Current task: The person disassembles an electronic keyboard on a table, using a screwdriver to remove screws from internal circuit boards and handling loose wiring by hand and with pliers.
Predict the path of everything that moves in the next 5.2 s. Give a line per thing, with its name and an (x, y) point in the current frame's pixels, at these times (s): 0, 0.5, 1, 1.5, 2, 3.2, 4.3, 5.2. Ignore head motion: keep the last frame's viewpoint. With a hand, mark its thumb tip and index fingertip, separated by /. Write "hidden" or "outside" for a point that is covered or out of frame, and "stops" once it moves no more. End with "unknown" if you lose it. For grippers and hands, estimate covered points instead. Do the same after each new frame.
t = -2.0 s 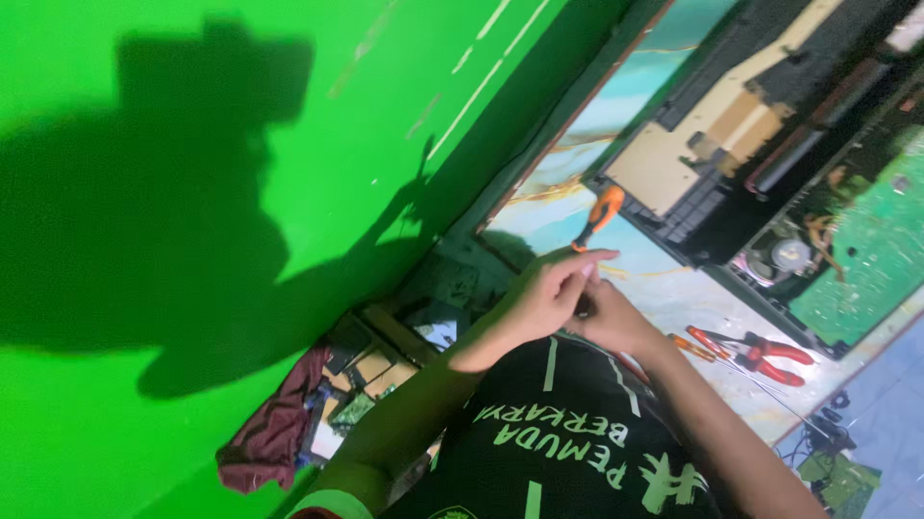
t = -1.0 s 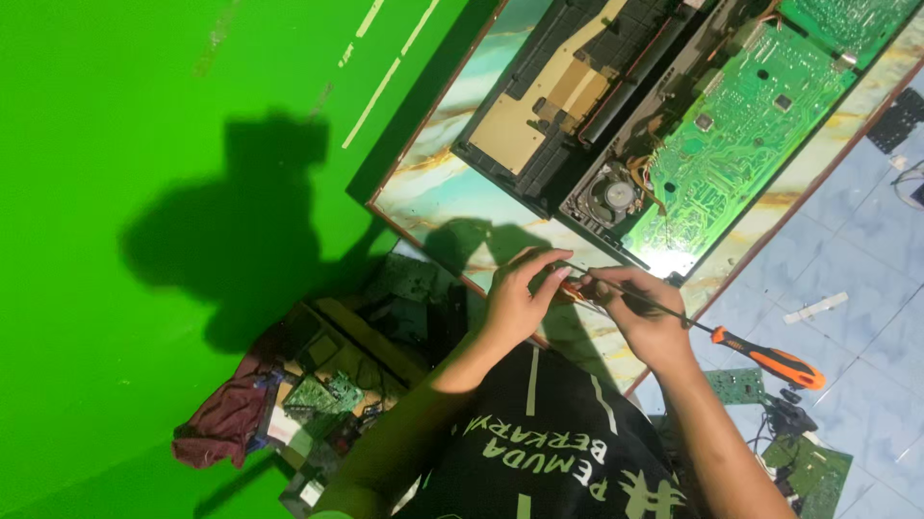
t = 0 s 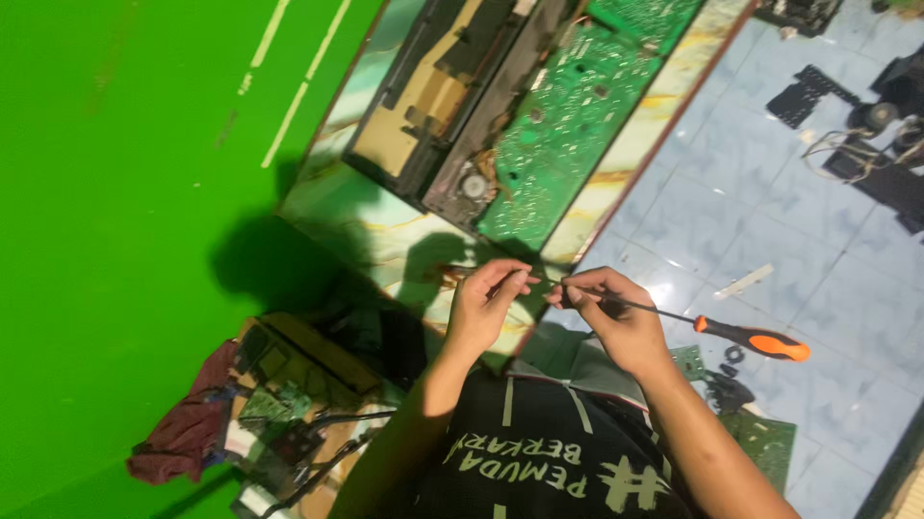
long screwdriver with orange and black handle: (700, 323) (861, 228) outside outside outside outside outside outside
left hand: (521, 279)/(527, 271) (634, 221)/(635, 235) (727, 102)/(732, 115) outside/(770, 12) outside outside outside outside
right hand: (575, 296)/(569, 288) (706, 228)/(692, 222) (812, 71)/(789, 76) outside outside outside outside outside

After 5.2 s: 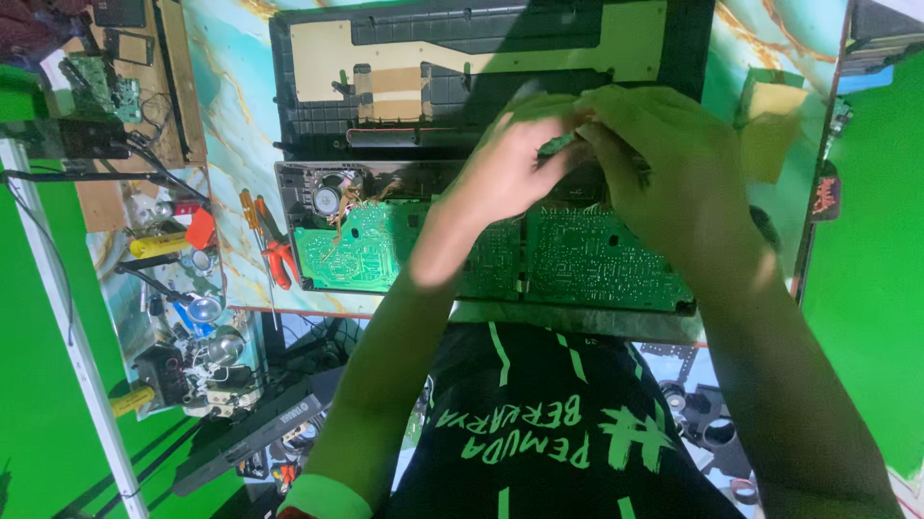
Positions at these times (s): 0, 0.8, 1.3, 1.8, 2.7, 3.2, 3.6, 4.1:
long screwdriver with orange and black handle: (589, 118) (590, 123) (593, 135) (594, 137) (581, 145) (581, 159) (579, 153) (579, 124)
left hand: (577, 157)/(587, 138) (561, 148)/(563, 134) (572, 157)/(569, 129) (573, 160)/(582, 143) (570, 163)/(578, 149) (578, 183)/(586, 157) (582, 172)/(588, 149) (561, 151)/(561, 140)
right hand: (590, 126)/(591, 109) (579, 139)/(593, 105) (573, 145)/(583, 105) (574, 151)/(586, 113) (563, 144)/(570, 114) (561, 162)/(562, 120) (574, 156)/(572, 117) (576, 145)/(575, 82)

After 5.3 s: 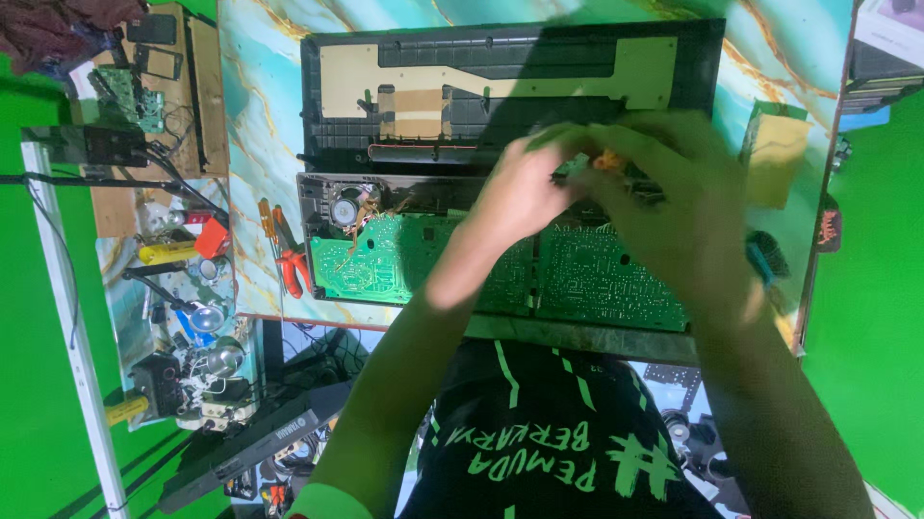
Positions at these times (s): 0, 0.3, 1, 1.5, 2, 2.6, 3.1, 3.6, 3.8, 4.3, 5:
long screwdriver with orange and black handle: (606, 160) (604, 155) (633, 159) (622, 158) (610, 151) (607, 142) (598, 139) (639, 143) (634, 144) (647, 136) (630, 154)
left hand: (590, 180)/(595, 146) (579, 181)/(595, 148) (594, 177)/(610, 138) (587, 173)/(615, 146) (598, 177)/(610, 129) (582, 175)/(606, 141) (594, 163)/(589, 129) (559, 173)/(568, 107) (543, 175)/(558, 129) (542, 180)/(541, 154) (541, 185)/(541, 157)
right hand: (593, 159)/(602, 119) (592, 177)/(612, 110) (601, 161)/(613, 115) (602, 177)/(611, 104) (605, 174)/(595, 120) (602, 171)/(613, 112) (630, 169)/(623, 131) (599, 165)/(591, 154) (592, 160)/(586, 149) (599, 158)/(593, 150) (591, 170)/(585, 160)

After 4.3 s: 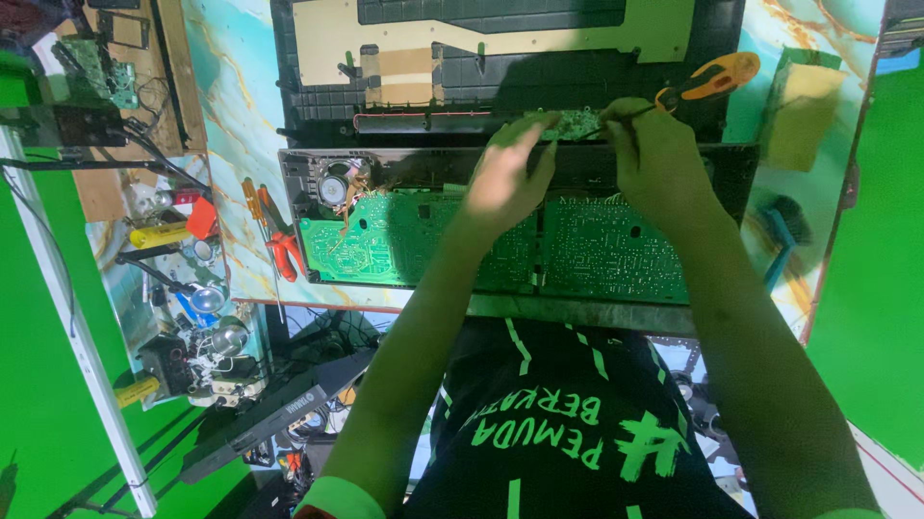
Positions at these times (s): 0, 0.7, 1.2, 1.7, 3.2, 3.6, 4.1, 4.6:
long screwdriver with orange and black handle: (668, 99) (649, 121) (664, 109) (678, 119) (670, 140) (678, 132) (701, 132) (696, 125)
left hand: (552, 152)/(550, 123) (551, 158)/(551, 126) (555, 153)/(556, 113) (560, 165)/(559, 132) (553, 169)/(565, 134) (553, 169)/(565, 133) (575, 153)/(569, 134) (566, 139)/(569, 124)
right hand: (615, 126)/(608, 117) (606, 139)/(599, 128) (611, 135)/(607, 126) (619, 140)/(611, 133) (614, 154)/(608, 141) (617, 146)/(610, 139) (633, 137)/(629, 128) (628, 130)/(625, 125)

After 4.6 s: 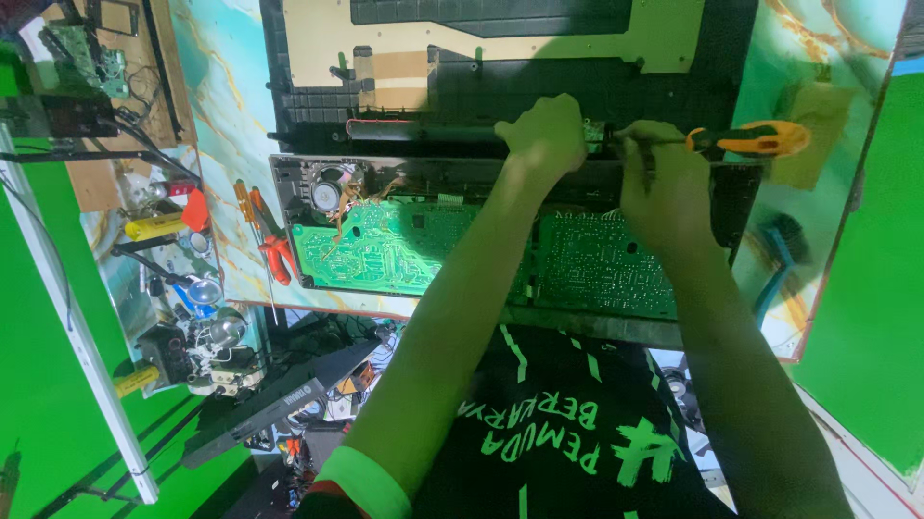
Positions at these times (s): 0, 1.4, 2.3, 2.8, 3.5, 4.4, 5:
long screwdriver with orange and black handle: (697, 140) (708, 131) (714, 134) (694, 141) (637, 147) (622, 158) (610, 157)
left hand: (565, 145)/(568, 129) (572, 146)/(561, 139) (573, 133)/(565, 126) (567, 142)/(568, 139) (619, 188)/(634, 158) (601, 166)/(625, 140) (594, 174)/(628, 144)
right hand: (628, 143)/(625, 137) (636, 142)/(635, 138) (641, 144)/(638, 136) (624, 149)/(622, 143) (611, 182)/(603, 167) (613, 182)/(618, 110) (611, 204)/(604, 144)

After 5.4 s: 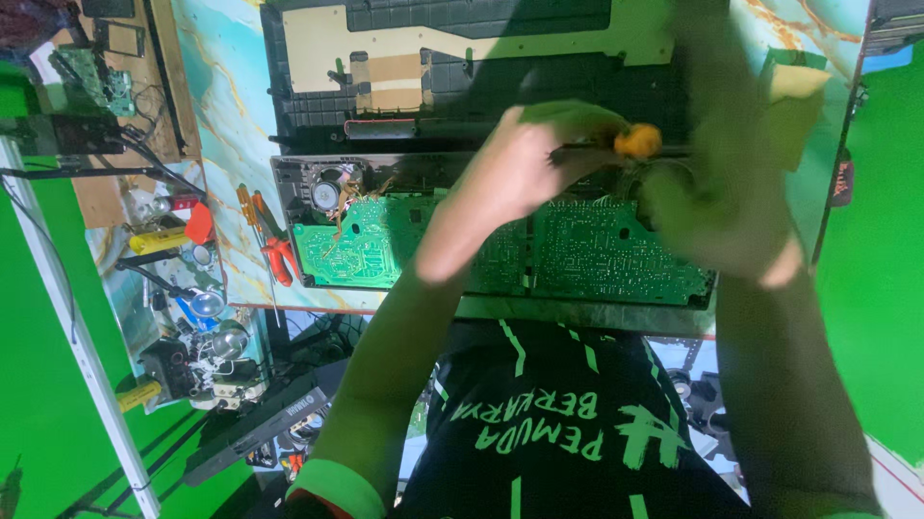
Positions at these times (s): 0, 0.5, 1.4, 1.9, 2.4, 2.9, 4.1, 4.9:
long screwdriver with orange and black handle: (627, 143) (619, 137) (652, 136) (640, 134) (642, 141) (652, 142) (693, 117) (732, 125)
left hand: (610, 152)/(622, 123) (613, 174)/(605, 113) (532, 145)/(534, 122) (537, 162)/(546, 135) (545, 168)/(550, 142) (549, 167)/(556, 147) (552, 166)/(563, 142) (567, 140)/(566, 133)
right hand: (662, 169)/(662, 55) (585, 162)/(589, 145) (599, 143)/(601, 134) (589, 146)/(594, 135) (596, 154)/(600, 143) (598, 148)/(600, 141) (625, 125)/(623, 130) (660, 111)/(652, 117)

